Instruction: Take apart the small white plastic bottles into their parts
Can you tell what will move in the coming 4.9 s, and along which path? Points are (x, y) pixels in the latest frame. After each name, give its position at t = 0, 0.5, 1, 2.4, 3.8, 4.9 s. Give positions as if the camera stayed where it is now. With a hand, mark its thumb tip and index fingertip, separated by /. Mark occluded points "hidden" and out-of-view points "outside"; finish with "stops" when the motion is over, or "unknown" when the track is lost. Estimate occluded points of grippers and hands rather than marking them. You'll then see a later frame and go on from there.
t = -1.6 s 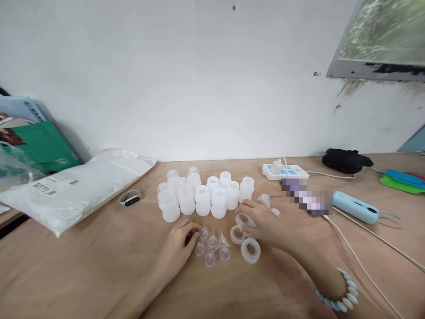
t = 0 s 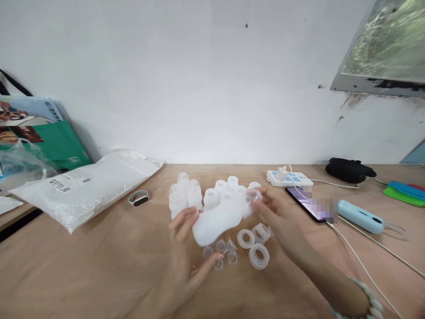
white plastic bottle: (218, 222) (217, 241) (220, 244) (220, 247) (218, 237) (215, 228)
clear domed cap: (253, 198) (254, 229) (254, 223) (273, 208) stops
translucent screw ring: (244, 206) (245, 231) (246, 228) (244, 233) (245, 234) (247, 235)
left hand: (213, 244)/(201, 215) (216, 246)/(210, 234) (217, 250)/(209, 238) (217, 255)/(214, 238) (211, 233)/(206, 230) (209, 223)/(206, 225)
right hand: (251, 197)/(249, 197) (247, 217)/(249, 226) (253, 206)/(259, 221) (237, 236)/(235, 228) (240, 237)/(233, 220) (244, 240)/(238, 225)

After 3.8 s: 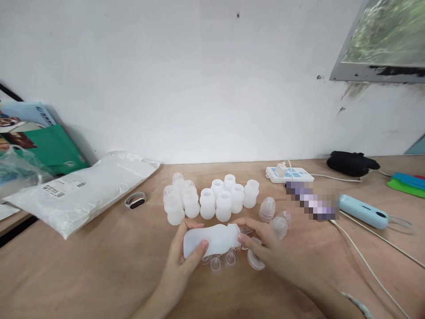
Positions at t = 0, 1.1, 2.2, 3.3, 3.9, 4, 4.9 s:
white plastic bottle: (210, 241) (205, 233) (204, 219) (205, 210) stops
translucent screw ring: (242, 236) (243, 236) (245, 225) (246, 225) (232, 237) (229, 239) (222, 255)
clear silicone nipple: (249, 235) (252, 236) (254, 225) (255, 226) (241, 239) (238, 240) (230, 256)
left hand: (205, 236)/(200, 232) (202, 226)/(201, 227) (202, 226)/(203, 216) (208, 229)/(212, 239) (210, 232)/(216, 236) (213, 236)/(218, 240) (225, 249)/(224, 261)
right hand: (236, 238)/(229, 221) (240, 243)/(233, 226) (239, 229)/(234, 214) (240, 231)/(233, 216) (229, 252)/(235, 236) (227, 254)/(231, 238) (222, 270)/(219, 243)

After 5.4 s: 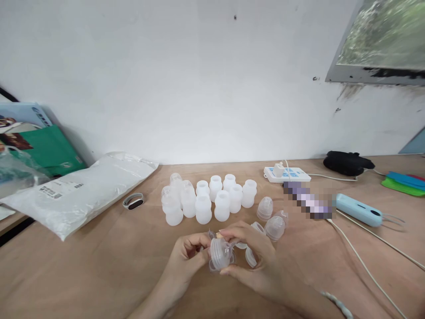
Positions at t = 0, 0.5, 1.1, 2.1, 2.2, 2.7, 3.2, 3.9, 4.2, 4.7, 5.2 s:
white plastic bottle: (189, 204) (189, 204) (189, 204) (187, 205) (187, 205) (191, 186) (219, 274) (194, 230) (197, 232) (214, 251) (213, 256)
clear domed cap: (187, 187) (187, 187) (187, 187) (186, 187) (186, 187) (208, 172) (236, 226) (215, 204) (219, 205) (244, 228) (247, 221)
translucent screw ring: (218, 253) (260, 202) hidden (278, 261) stops
translucent screw ring: hidden hidden hidden hidden hidden (202, 177) (232, 237) (209, 213) (213, 213) (236, 236) (240, 239)
clear silicone nipple: (226, 253) (211, 231) (210, 237) hidden hidden hidden hidden hidden hidden hidden hidden
left hand: (222, 250)/(215, 263) (207, 229)/(206, 240) (209, 237)/(206, 249) (203, 232)/(206, 244) (202, 232)/(206, 242) (198, 234)/(202, 224) (202, 240)/(210, 224) (204, 235)/(197, 214) (207, 236)/(200, 215) (223, 262)/(222, 234) (220, 268)/(224, 247)
right hand: (217, 272)/(220, 237) (253, 212)/(251, 196) (258, 233)/(246, 231) (185, 195)/(184, 180) (183, 196)/(183, 183) (208, 177)/(208, 167) (239, 221)/(240, 217) (227, 225)/(231, 239) (225, 225)/(218, 226) (231, 225)/(239, 237) (248, 220)/(245, 225)

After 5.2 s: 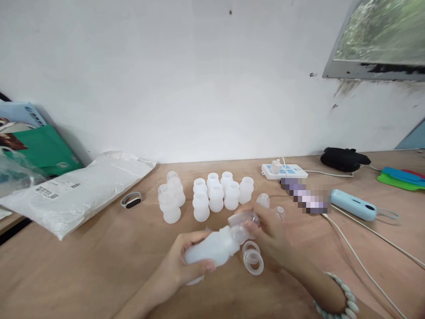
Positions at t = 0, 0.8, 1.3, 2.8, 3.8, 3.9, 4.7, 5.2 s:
white plastic bottle: (209, 253) (201, 235) (211, 252) (201, 238) (213, 206) stops
clear domed cap: (243, 217) (275, 212) stops
translucent screw ring: (236, 236) (219, 220) (233, 241) (232, 241) (222, 204) (222, 206) (209, 250) (211, 251)
clear silicone nipple: (245, 232) (226, 212) (240, 236) (241, 240) hidden hidden (219, 251) (221, 250)
left hand: (216, 264)/(221, 243) (212, 244)/(212, 222) (215, 262)/(207, 237) (209, 246)/(200, 222) (194, 233)/(190, 211) (195, 233)/(192, 212) (220, 249)/(216, 262) (217, 249)/(211, 269)
right hand: (244, 216)/(242, 222) (268, 196)/(276, 204) (223, 240)/(231, 240) (228, 253)/(222, 227) (217, 211)/(217, 204) (219, 212)/(217, 199) (213, 266)/(211, 256) (211, 268)/(214, 249)

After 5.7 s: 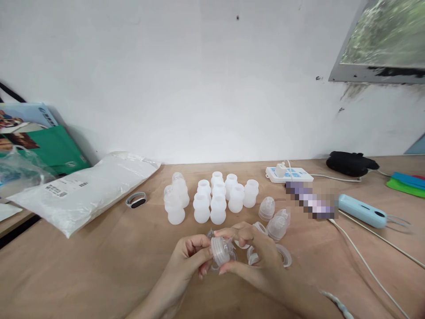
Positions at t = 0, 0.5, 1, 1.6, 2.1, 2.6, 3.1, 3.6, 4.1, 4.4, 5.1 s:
white plastic bottle: (175, 210) (175, 210) (175, 210) (175, 208) (212, 250) (184, 233) (195, 237) (211, 261) (213, 258) (212, 259) (210, 254)
clear domed cap: (170, 193) (170, 193) (170, 193) (172, 194) (242, 251) (292, 191) (286, 212) stops
translucent screw ring: (220, 253) (257, 226) (262, 249) (263, 250) (263, 250) (263, 250) (263, 250) hidden hidden hidden hidden
translucent screw ring: hidden hidden hidden hidden (228, 249) (188, 209) (205, 221) (228, 256) (227, 252) (227, 254) (231, 249)
clear silicone nipple: (226, 252) (203, 231) (202, 238) (204, 235) stops
clear silicone nipple: hidden hidden hidden hidden hidden (190, 195) (208, 215) (240, 257) (236, 251) (237, 253) (242, 250)
left hand: (221, 248)/(211, 265) (198, 228)/(200, 236) (198, 232)/(202, 238) (183, 210)/(170, 203) (205, 246)/(214, 234) (201, 232)/(195, 230) (211, 240)/(206, 233) (211, 255)/(219, 244) (217, 258)/(219, 246) (213, 258)/(218, 243) (209, 254)/(211, 240)
right hand: (220, 265)/(235, 246) (255, 229)/(248, 214) (255, 246)/(253, 235) (243, 226)/(247, 231) (224, 260)/(226, 241) (284, 196)/(287, 191) (278, 201)/(280, 199) (221, 269)/(224, 254) (225, 265)/(220, 243) (224, 274)/(218, 244) (237, 258)/(226, 244)

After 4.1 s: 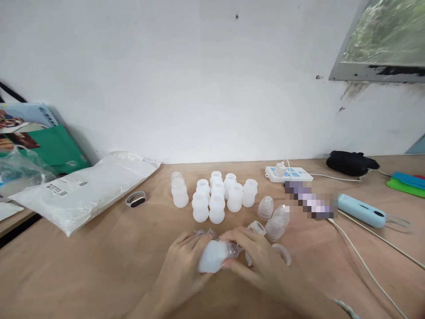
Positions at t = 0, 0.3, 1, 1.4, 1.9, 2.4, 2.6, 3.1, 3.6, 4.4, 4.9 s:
white plastic bottle: (210, 257) (209, 258) (207, 253) (173, 213) (189, 218) (194, 215) (192, 213) (200, 212) (208, 211) stops
translucent screw ring: (225, 252) (225, 253) (228, 249) (239, 235) (238, 234) (236, 235) (235, 235) (231, 238) (230, 240) (220, 251) (218, 256)
clear silicone nipple: (234, 251) (235, 252) (239, 249) (250, 237) (248, 236) (246, 238) (245, 238) (243, 240) (241, 241) (229, 253) (227, 257)
left hand: (215, 257)/(217, 245) (212, 257)/(217, 242) (207, 253)/(210, 239) (178, 208)/(174, 206) (193, 221)/(187, 213) (197, 221)/(191, 211) (195, 218)/(190, 211) (197, 221)/(191, 214) (193, 220)/(200, 222) (226, 247)/(229, 259) (227, 254)/(229, 265)
right hand: (223, 264)/(218, 242) (221, 273)/(216, 243) (235, 257)/(224, 243) (240, 244)/(237, 224) (239, 243)/(234, 224) (237, 244)/(232, 225) (235, 245)/(230, 225) (233, 246)/(227, 228) (231, 249)/(224, 230) (227, 259)/(222, 251) (226, 266)/(219, 256)

